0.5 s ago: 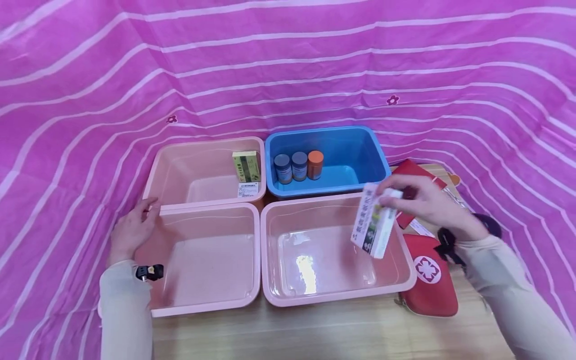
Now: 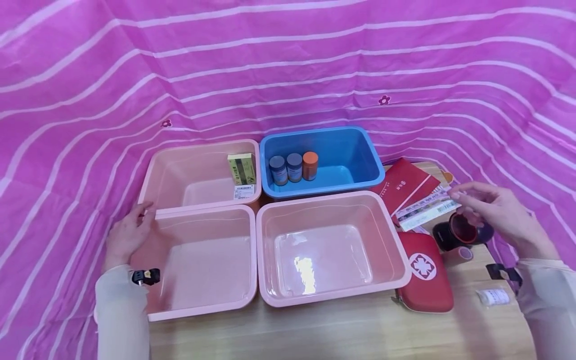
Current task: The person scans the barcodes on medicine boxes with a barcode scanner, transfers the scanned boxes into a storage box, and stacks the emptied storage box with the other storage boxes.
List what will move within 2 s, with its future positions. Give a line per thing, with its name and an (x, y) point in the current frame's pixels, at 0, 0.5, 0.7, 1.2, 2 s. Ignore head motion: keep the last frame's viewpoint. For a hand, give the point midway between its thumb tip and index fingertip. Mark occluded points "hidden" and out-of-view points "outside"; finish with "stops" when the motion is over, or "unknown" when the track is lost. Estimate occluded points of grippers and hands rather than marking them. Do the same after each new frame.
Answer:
white and green medicine box: (428, 209) (437, 225) (439, 226) (437, 228) (433, 201)
right hand: (451, 197) (452, 217) (451, 219) (447, 222) (450, 200)

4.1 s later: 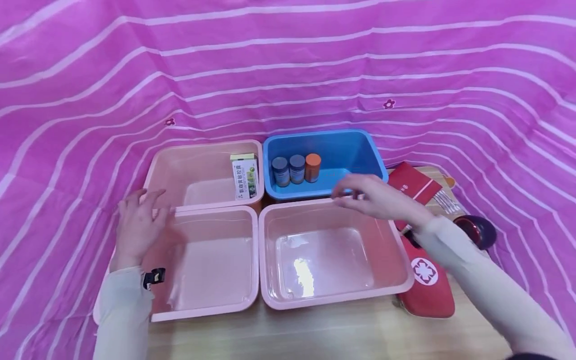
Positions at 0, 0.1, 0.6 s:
left hand: (163, 198) (189, 199) (268, 259)
right hand: (329, 203) (358, 219) (392, 246)

